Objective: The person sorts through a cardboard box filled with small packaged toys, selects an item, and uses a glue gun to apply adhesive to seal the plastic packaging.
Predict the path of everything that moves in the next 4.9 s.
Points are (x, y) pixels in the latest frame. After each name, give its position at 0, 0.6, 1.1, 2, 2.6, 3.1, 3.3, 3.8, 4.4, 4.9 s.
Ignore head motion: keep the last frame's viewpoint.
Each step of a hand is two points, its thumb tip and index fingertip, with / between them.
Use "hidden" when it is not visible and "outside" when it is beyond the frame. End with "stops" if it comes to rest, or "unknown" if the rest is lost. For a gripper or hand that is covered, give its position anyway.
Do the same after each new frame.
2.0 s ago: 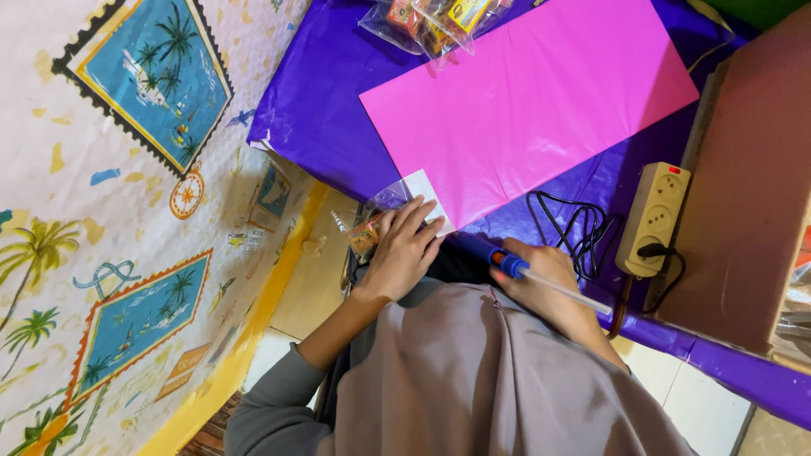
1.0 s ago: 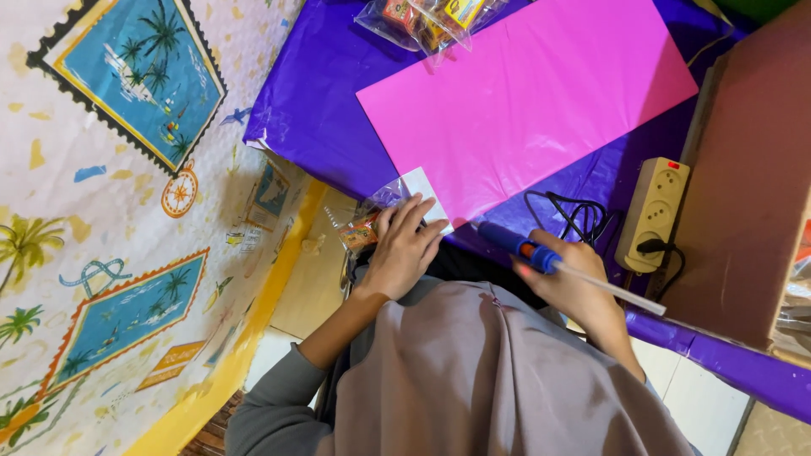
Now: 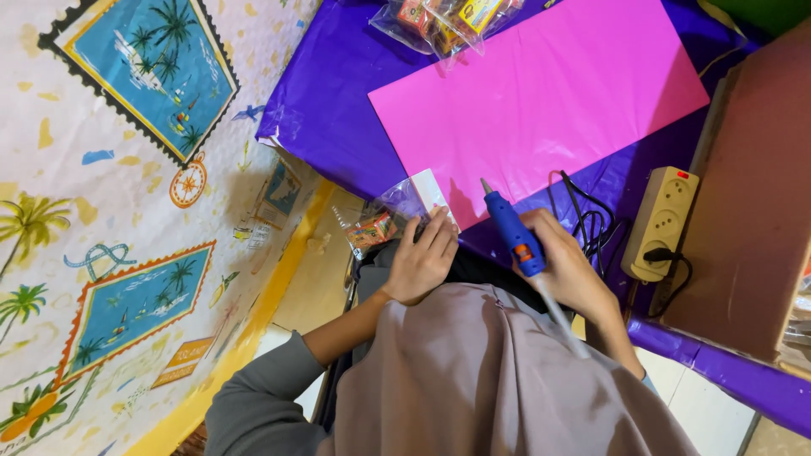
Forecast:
blue hot glue gun: (513, 232) (528, 202) (523, 205) (567, 171) (608, 152) (591, 171) (566, 181) (523, 213) (520, 229) (506, 251)
left hand: (455, 235)/(458, 225) (453, 237)/(454, 227) (456, 231)/(452, 218) (457, 220)/(457, 209) (462, 226)/(465, 214) (455, 223)/(457, 211) (437, 214)/(440, 203) (437, 242)/(442, 223) (442, 232)/(439, 222) (443, 225)/(440, 218)
right hand: (513, 263)/(519, 234) (556, 230)/(543, 195) (556, 235)/(543, 200) (543, 210)/(558, 181) (562, 223)/(567, 156) (550, 223)/(556, 176) (535, 213)/(531, 191) (500, 234)/(506, 230) (505, 243)/(503, 245) (505, 272)/(507, 262)

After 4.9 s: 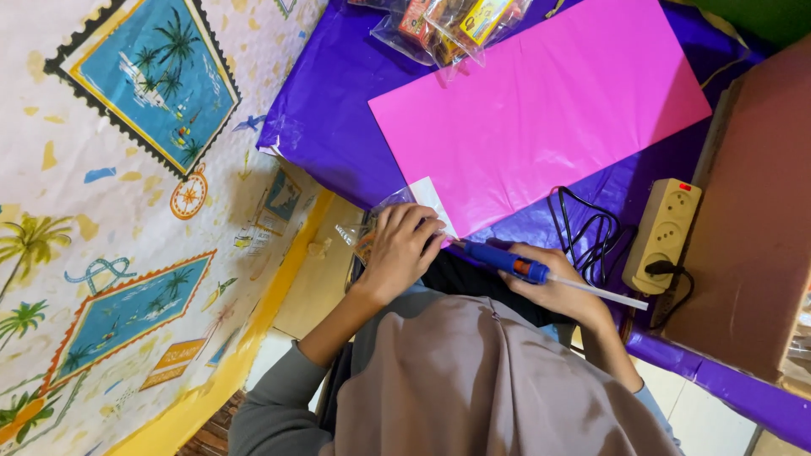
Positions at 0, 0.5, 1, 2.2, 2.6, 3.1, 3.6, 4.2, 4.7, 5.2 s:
blue hot glue gun: (506, 261) (495, 264) (495, 256) (518, 229) (522, 230) (532, 232) stops
left hand: (443, 233)/(440, 226) (443, 239)/(443, 232) (445, 245)/(446, 237) (453, 236)/(447, 225) (457, 241)/(446, 226) (457, 238)/(449, 225) (446, 219)/(441, 191) (444, 218)/(440, 192) (440, 225)/(436, 194) (433, 219)/(437, 187)
right hand: (505, 280)/(506, 270) (504, 289)/(503, 264) (502, 281)/(502, 259) (547, 252)/(533, 222) (558, 252)/(543, 220) (536, 248)/(527, 212) (479, 264)/(452, 228) (478, 261)/(457, 237) (466, 257)/(444, 224) (468, 254)/(454, 236)

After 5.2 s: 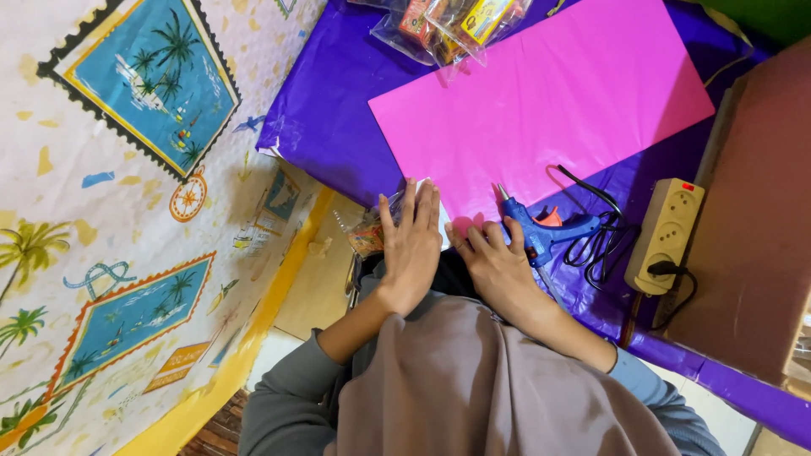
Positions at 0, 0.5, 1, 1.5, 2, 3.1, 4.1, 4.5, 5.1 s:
left hand: (432, 218)/(436, 185) (431, 221)/(438, 186) (434, 224)/(429, 184) (435, 219)/(432, 183) (442, 228)/(431, 187) (643, 259)/(688, 223) (752, 294)/(806, 301) (741, 288)/(793, 305) (736, 292)/(792, 308)
right hand: (468, 252)/(454, 234) (473, 257)/(455, 236) (471, 252)/(452, 223) (475, 253)/(453, 226) (466, 251)/(451, 225) (630, 295)/(632, 282) (678, 320)/(676, 299) (754, 325)/(743, 317) (698, 294)/(704, 292)

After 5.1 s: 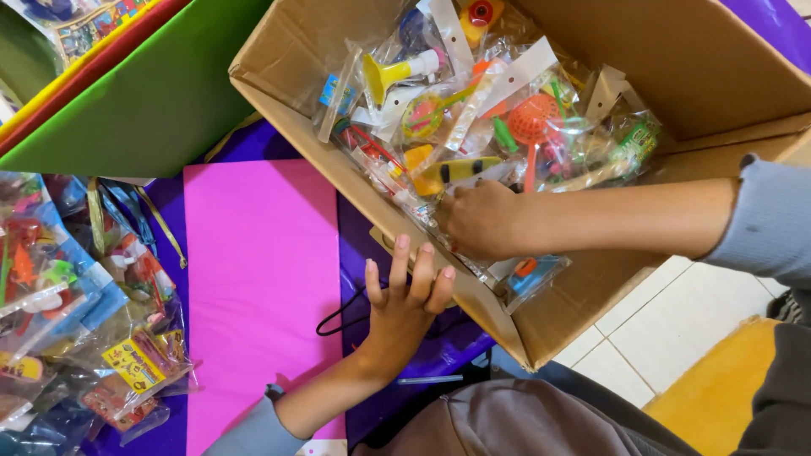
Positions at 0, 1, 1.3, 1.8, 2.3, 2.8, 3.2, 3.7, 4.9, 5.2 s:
blue hot glue gun: (360, 389) (360, 389) (360, 389) (360, 389) (360, 389) (360, 389) (360, 389) (296, 435) (271, 422) (274, 420)
yellow-green toy in clear bag: hidden (454, 238) (435, 304) outside outside outside outside outside outside outside
left hand: (439, 265)/(450, 264) (427, 278)/(440, 273) (447, 365)/(416, 302) outside/(252, 444) outside outside outside outside outside outside
right hand: (456, 242)/(461, 226) (500, 244)/(480, 245) (522, 329)/(467, 328) outside outside (285, 452)/outside (369, 379)/(323, 401) outside/(283, 434) (289, 442)/(267, 432) (290, 437)/(268, 430)

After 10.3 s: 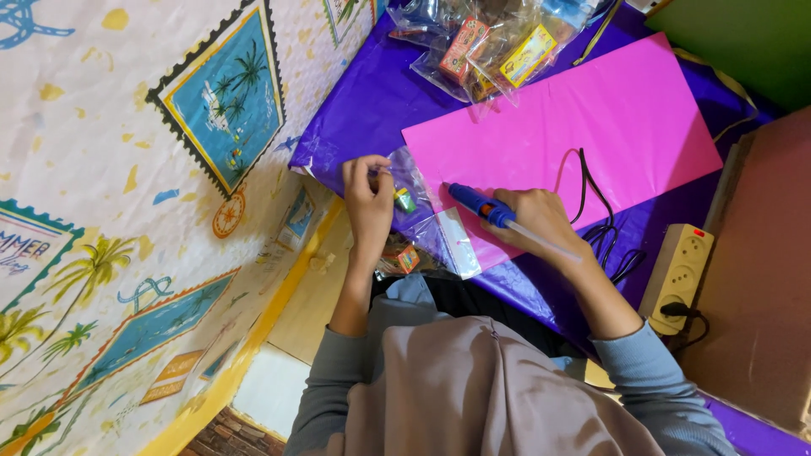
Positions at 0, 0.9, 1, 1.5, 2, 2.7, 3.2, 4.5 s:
blue hot glue gun: (483, 205) (519, 167) (521, 172) (501, 165) (464, 167) (459, 172) (456, 175) (517, 160)
yellow-green toy in clear bag: (402, 190) (427, 200) (434, 204) (437, 208) (436, 210) (434, 207) (434, 207) (442, 198)
left hand: (388, 177)/(390, 167) (416, 182)/(418, 169) (427, 186)/(430, 173) (430, 188)/(432, 176) (429, 189)/(429, 179) (424, 185)/(423, 178) (424, 184)/(422, 179) (439, 181)/(442, 169)
right hand: (488, 230)/(498, 211) (511, 192)/(533, 213) (508, 197)/(527, 223) (478, 182)/(481, 182) (440, 181)/(455, 169) (443, 189)/(454, 186) (448, 194)/(459, 192) (490, 167)/(481, 168)

